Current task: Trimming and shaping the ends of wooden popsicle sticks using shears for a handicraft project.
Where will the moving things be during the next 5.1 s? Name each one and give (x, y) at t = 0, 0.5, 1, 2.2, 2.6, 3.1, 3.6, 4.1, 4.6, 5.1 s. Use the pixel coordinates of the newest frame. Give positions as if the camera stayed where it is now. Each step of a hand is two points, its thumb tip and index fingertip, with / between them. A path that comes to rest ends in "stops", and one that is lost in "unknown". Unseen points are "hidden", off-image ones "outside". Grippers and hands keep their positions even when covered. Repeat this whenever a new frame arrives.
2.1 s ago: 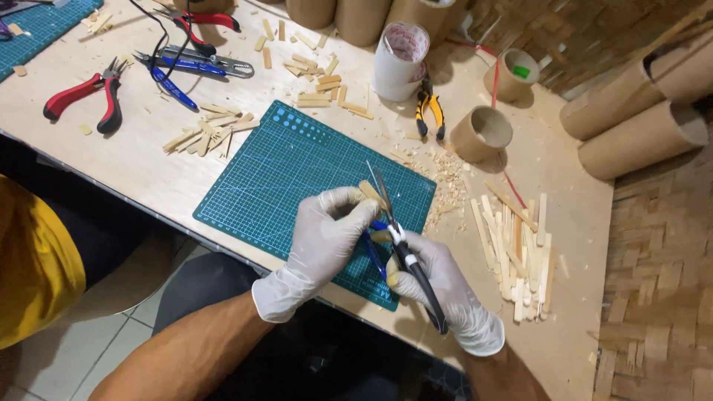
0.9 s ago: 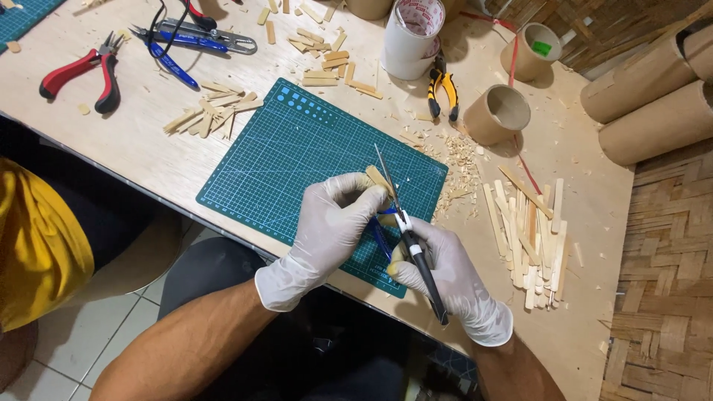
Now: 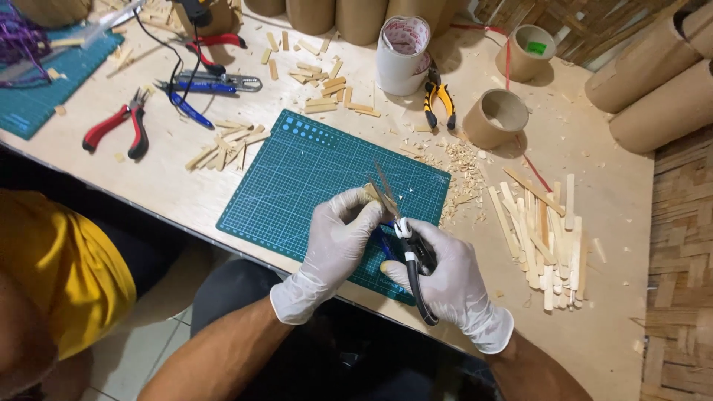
right hand: (379, 265)/(394, 224) (389, 266)/(388, 236) (391, 276)/(383, 234) (397, 280)/(383, 233) (394, 278)/(384, 233) (391, 266)/(389, 231) (382, 267)/(398, 224) (387, 263)/(397, 230) stops

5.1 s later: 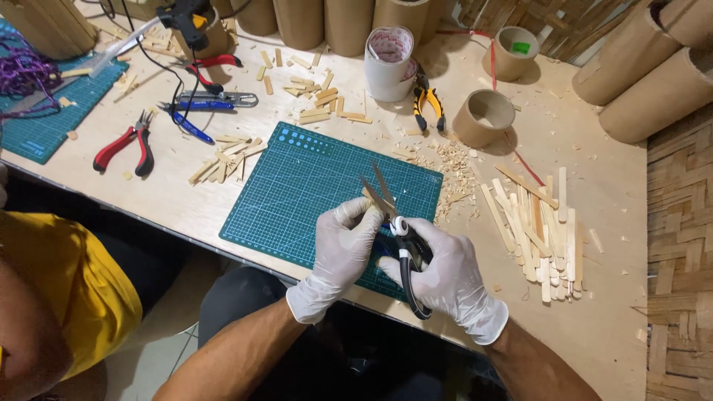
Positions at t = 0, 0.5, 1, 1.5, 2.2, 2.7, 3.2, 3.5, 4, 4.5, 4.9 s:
black and white shears: (400, 234) (402, 235) (402, 231) (407, 232) (412, 239) (415, 240) (413, 234) (409, 235) (407, 234) (445, 198) (474, 196)
short popsicle stick piece: (372, 200) (375, 204) (379, 196) (383, 193) (374, 188) (384, 197) (385, 189) (384, 187) (384, 187) (369, 171) (428, 221)
left hand: (384, 205)/(391, 220) (392, 205)/(395, 217) (397, 203)/(398, 211) (391, 201)/(391, 207) (380, 202)/(382, 210) (385, 212)/(388, 220) (392, 203)/(393, 209) (391, 203)/(392, 207) (390, 203)/(392, 204) (375, 183)/(378, 184) (421, 228)/(423, 222)
right hand: (382, 261)/(392, 229) (393, 261)/(394, 230) (385, 255)/(392, 228) (382, 263)/(390, 218) (401, 280)/(384, 246) (407, 278)/(391, 246) (402, 267)/(395, 244) (395, 263)/(392, 244) (389, 264)/(389, 246) (427, 239)/(426, 215) (421, 222)/(449, 178)

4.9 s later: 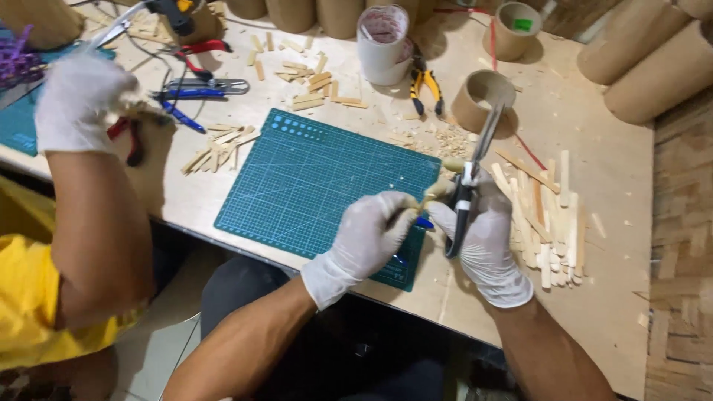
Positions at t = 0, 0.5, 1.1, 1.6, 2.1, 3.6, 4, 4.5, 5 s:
black and white shears: (469, 178) (491, 163) (479, 161) (484, 160) (484, 158) (484, 158) (482, 160) (479, 160) (475, 161)
short popsicle stick piece: (423, 205) (436, 192) (247, 136) hidden hidden hidden hidden hidden hidden
left hand: (416, 212)/(418, 206) (421, 210)/(417, 194) (246, 152)/(247, 145) (270, 113)/(268, 96) (303, 101)/(303, 98) (300, 86)/(299, 75) (271, 74)/(279, 66) (292, 73)/(297, 66) (266, 42)/(268, 48)
right hand: (416, 206)/(444, 160) (434, 189)/(457, 164) (436, 186)/(454, 162) (442, 187)/(460, 154) (444, 187)/(461, 154) (443, 183)/(461, 158) (441, 183)/(459, 158) stops

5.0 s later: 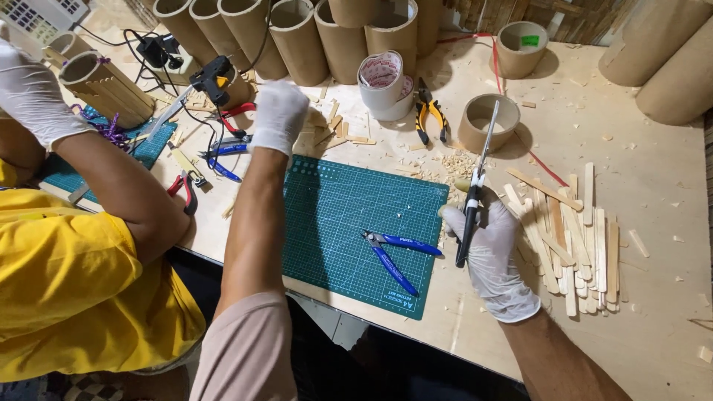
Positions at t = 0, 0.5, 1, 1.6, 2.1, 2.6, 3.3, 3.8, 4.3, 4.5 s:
black and white shears: (477, 185) (478, 185) (482, 183) (479, 181) (457, 195) (425, 196) (400, 238) (398, 245) stops
short popsicle stick piece: hidden hidden hidden hidden (368, 196) (388, 217) (351, 199) (361, 200) stops
left hand: (289, 97)/(292, 101) (296, 106)/(304, 107) (304, 84)/(297, 88) (339, 85)/(339, 82) (376, 199)/(369, 179) (391, 227)/(383, 208) (355, 203)/(354, 206) (366, 203)/(362, 209) stops
right hand: (439, 208)/(457, 183) (439, 209)/(457, 186) (448, 208)/(457, 185) (442, 207)/(460, 183) (417, 225)/(432, 197) (394, 226)/(404, 196) (374, 274)/(383, 235) (375, 286)/(384, 249) stops

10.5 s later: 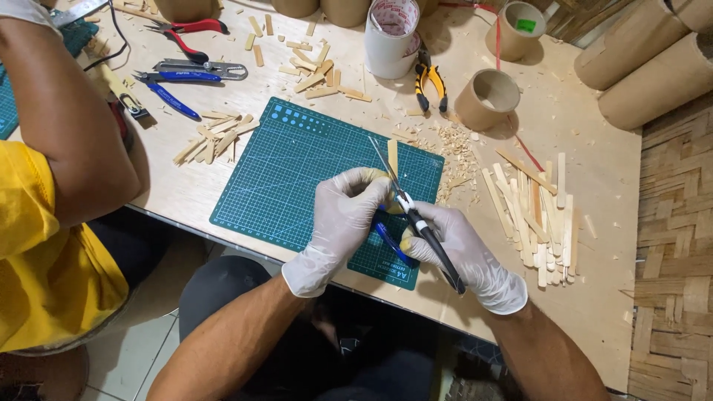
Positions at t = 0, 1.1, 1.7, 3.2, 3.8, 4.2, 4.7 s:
black and white shears: (412, 212) (410, 212) (415, 209) (469, 191) (459, 190) (457, 189) (461, 194)
short popsicle stick piece: (393, 158) (392, 161) (394, 157) (405, 189) (416, 202) (415, 204) (410, 191)
left hand: (396, 183)/(398, 188) (390, 186)/(392, 188) (392, 179)/(390, 174) (413, 192)/(405, 176) (427, 208)/(420, 196) (427, 207)/(421, 199) (413, 195)/(407, 188)
right hand: (392, 248)/(387, 215) (387, 237)/(389, 213) (393, 236)/(393, 213) (421, 204)/(450, 170) (419, 204)/(450, 170) (419, 212)/(450, 173) (419, 202)/(456, 168)

